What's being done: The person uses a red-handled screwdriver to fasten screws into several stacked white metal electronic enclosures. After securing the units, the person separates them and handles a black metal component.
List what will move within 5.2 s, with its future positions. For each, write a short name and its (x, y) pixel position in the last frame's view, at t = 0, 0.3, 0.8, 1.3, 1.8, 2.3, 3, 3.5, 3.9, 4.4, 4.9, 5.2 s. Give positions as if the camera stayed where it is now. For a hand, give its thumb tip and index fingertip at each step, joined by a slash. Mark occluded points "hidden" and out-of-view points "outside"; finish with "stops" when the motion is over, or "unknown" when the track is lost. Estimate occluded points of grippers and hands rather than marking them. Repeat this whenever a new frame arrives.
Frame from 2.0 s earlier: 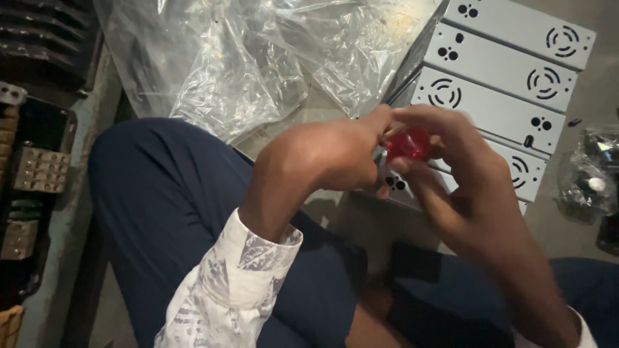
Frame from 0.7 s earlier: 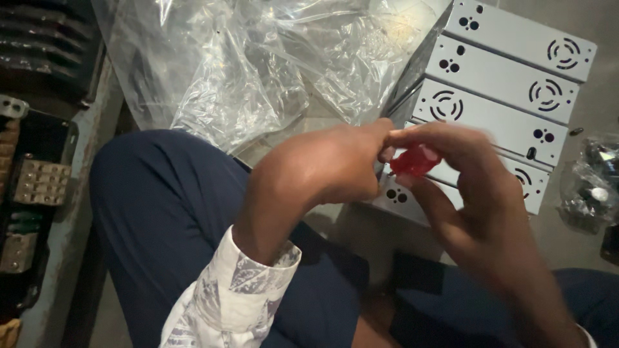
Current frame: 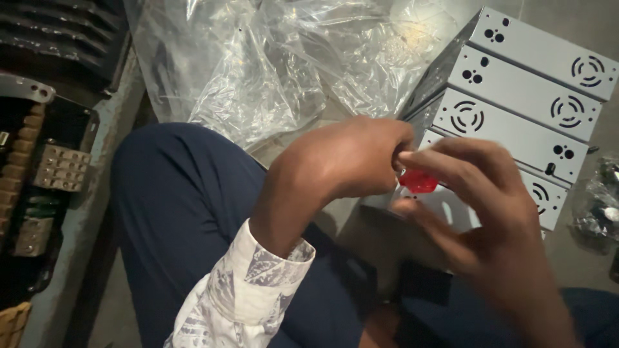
red-handled screwdriver: (418, 179) (432, 172) (427, 179) (434, 181) (430, 176) (432, 178) (430, 180) (498, 148) (584, 131) (524, 192) (508, 198) (520, 220)
left hand: (396, 172)/(403, 156) (392, 174)/(411, 159) (396, 185)/(408, 165) (400, 183)/(415, 159) (399, 190)/(416, 164) (395, 179)/(414, 161) (405, 195)/(412, 166) (406, 166)/(407, 171) (413, 173)/(413, 162) (459, 165)/(434, 169) (484, 157)/(468, 169) (474, 139)/(463, 140)
right hand: (408, 199)/(410, 152) (422, 196)/(425, 148) (412, 200)/(419, 153) (421, 206)/(428, 160) (431, 201)/(429, 150) (428, 201)/(424, 162) (424, 203)/(419, 149) (501, 165)/(524, 109) (597, 140)/outside (502, 181)/(499, 165) (486, 183)/(493, 170) outside

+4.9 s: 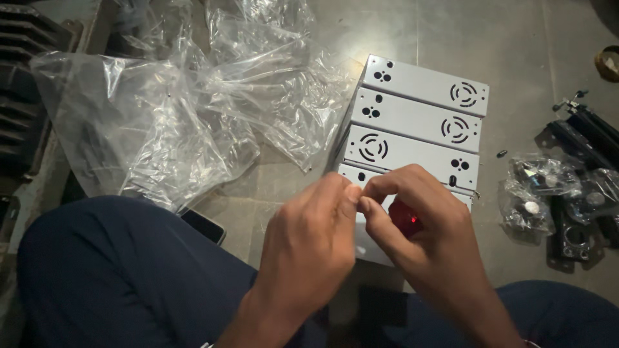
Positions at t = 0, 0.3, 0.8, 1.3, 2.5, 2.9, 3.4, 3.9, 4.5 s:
red-handled screwdriver: (405, 217) (430, 232) (459, 251) (481, 265) (488, 262) stops
white metal cover with fan cutout: (375, 244) (375, 244) (375, 244) (388, 247) (359, 342) outside outside (370, 317) (352, 270)
perforated gray metal chassis: hidden hidden hidden hidden (363, 289) (357, 294) (385, 310) outside (545, 88)
left hand: (353, 191)/(347, 201) (336, 178)/(334, 178) (342, 204)/(314, 160) (343, 246)/(318, 244) (315, 280)/(291, 267) (322, 327)/(306, 291) (345, 327)/(327, 279) (339, 294)/(314, 278) (341, 262)/(327, 254)
right hand: (368, 210)/(372, 198) (502, 164)/(511, 159) (488, 199)/(494, 196) (481, 246)/(483, 246) (412, 320)/(416, 291) outside/(380, 277) (439, 327)/(415, 275) outside (570, 96)/(567, 88)

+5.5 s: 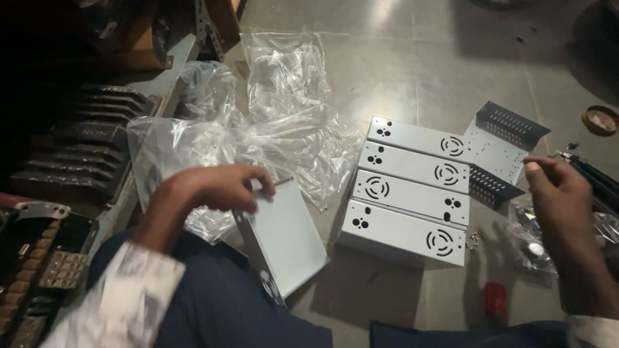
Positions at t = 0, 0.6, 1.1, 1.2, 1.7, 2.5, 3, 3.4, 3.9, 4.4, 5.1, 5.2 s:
white metal cover with fan cutout: (282, 237) (284, 211) (279, 200) (279, 200) (279, 200) (279, 200) hidden hidden hidden hidden hidden hidden
white metal cover with fan cutout: (403, 234) (403, 234) (395, 233) (394, 241) (375, 278) (260, 226) (269, 203) (261, 186) stops
perforated gray metal chassis: hidden hidden hidden hidden (396, 235) (396, 235) (396, 235) (396, 235) (393, 247) (590, 165) (504, 129) (504, 128)
left hand: (253, 213)/(270, 196) (250, 177)/(271, 173) (350, 236)/(346, 229) (353, 236)/(347, 231) (326, 215)/(310, 238) (197, 120)/(195, 137) (215, 126)/(216, 140) (301, 184)/(284, 192) (333, 227)/(318, 235) (329, 171)/(328, 165) (340, 166)/(335, 162) (343, 174)/(337, 164)
right hand: (532, 168)/(526, 162) (496, 218)/(489, 207) (408, 277)/(420, 225) (408, 284)/(410, 232) (391, 306)/(396, 265) (265, 252)/(278, 236) (232, 217)/(237, 207) (327, 223)/(329, 211) (436, 286)/(449, 283) outside (510, 146)/(499, 147) (511, 142)/(501, 144)

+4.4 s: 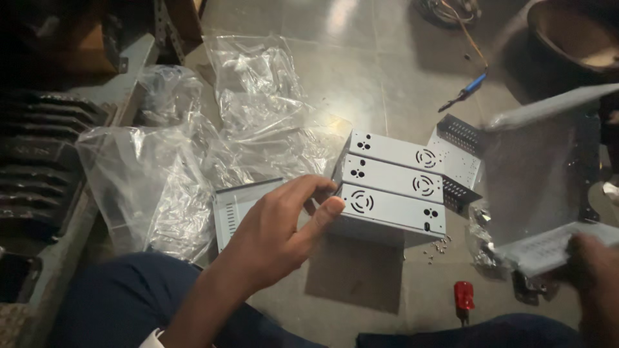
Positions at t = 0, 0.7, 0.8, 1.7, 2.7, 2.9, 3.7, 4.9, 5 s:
white metal cover with fan cutout: (392, 208) (392, 208) (392, 208) (392, 208) (393, 208) (393, 210) (392, 215) (400, 229) (400, 231)
perforated gray metal chassis: (546, 179) (471, 144) (471, 144) (474, 154) stops
perforated gray metal chassis: hidden hidden hidden (385, 232) (383, 230) (385, 233) (385, 245) (379, 278) (377, 287)
left hand: (345, 203)/(334, 191) (339, 188)/(330, 183) (342, 196)/(332, 184) (353, 198)/(329, 204) (353, 195)/(330, 203) (356, 196)/(333, 200) (362, 219)/(337, 207) (367, 243)/(360, 212) (367, 246)/(361, 214)
right hand: (582, 229)/(585, 222) (476, 159)/(466, 159) (478, 156)/(468, 156) (379, 260)/(393, 224) (419, 250)/(428, 228) (419, 254)/(429, 234) (428, 243)/(435, 219) (400, 312)/(396, 291) (399, 323)/(394, 300)

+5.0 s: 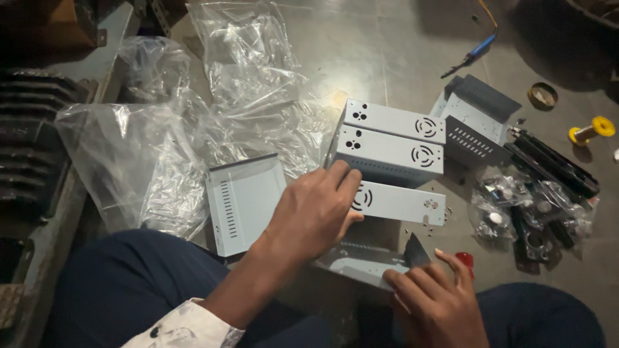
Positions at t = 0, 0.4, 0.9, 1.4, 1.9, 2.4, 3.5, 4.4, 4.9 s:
white metal cover with fan cutout: (397, 203) (394, 206) (374, 210) (364, 191) (358, 192) (349, 216) (250, 203) (245, 193) (245, 193)
white metal cover with fan cutout: (390, 149) (390, 149) (390, 149) (390, 149) (390, 149) (390, 149) (390, 149) (386, 159) (379, 179)
perforated gray metal chassis: (372, 260) (422, 317) (544, 111) (483, 114) stops
left hand: (359, 218)/(353, 186) (346, 230)/(336, 174) (338, 228)/(334, 182) (334, 213)/(327, 165) (330, 218)/(325, 171) (326, 235)/(316, 191) (209, 193)/(209, 193) (359, 174)/(342, 139) (339, 156)/(331, 155)
right hand: (394, 295)/(390, 273) outside/(467, 334) (581, 123)/(597, 111) (461, 94)/(461, 87) (472, 92)/(481, 73) (401, 228)/(381, 191) (388, 213)/(389, 196) (411, 189)/(423, 146) (404, 204)/(409, 163)

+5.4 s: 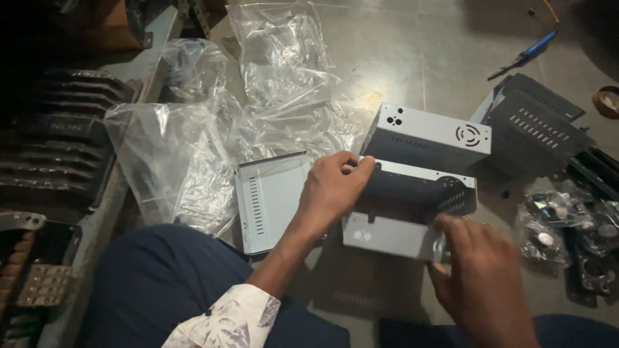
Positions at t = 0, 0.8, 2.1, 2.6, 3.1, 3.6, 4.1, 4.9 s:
white metal cover with fan cutout: (397, 239) (281, 233) (274, 200) stops
white metal cover with fan cutout: (433, 129) (433, 129) (433, 129) (433, 129) (433, 129) (433, 129) (427, 136) (432, 160)
perforated gray metal chassis: (418, 189) (408, 198) (408, 193) (398, 227) (609, 76) (581, 94) (573, 96) (573, 96)
perforated gray metal chassis: hidden hidden hidden hidden hidden hidden (409, 156) (390, 148)
left hand: (372, 160)/(359, 166) (354, 143)/(338, 142) (363, 192)/(345, 170) (362, 133)/(356, 134) (347, 113)/(347, 121) (384, 141)/(371, 137) (372, 160)/(353, 150) (366, 146)/(367, 153)
right hand: (433, 264)/(438, 218) (299, 284)/(304, 255) (447, 206)/(472, 160) (465, 287)/(470, 277) outside outside (448, 157)/(471, 116) (464, 169)/(434, 170)

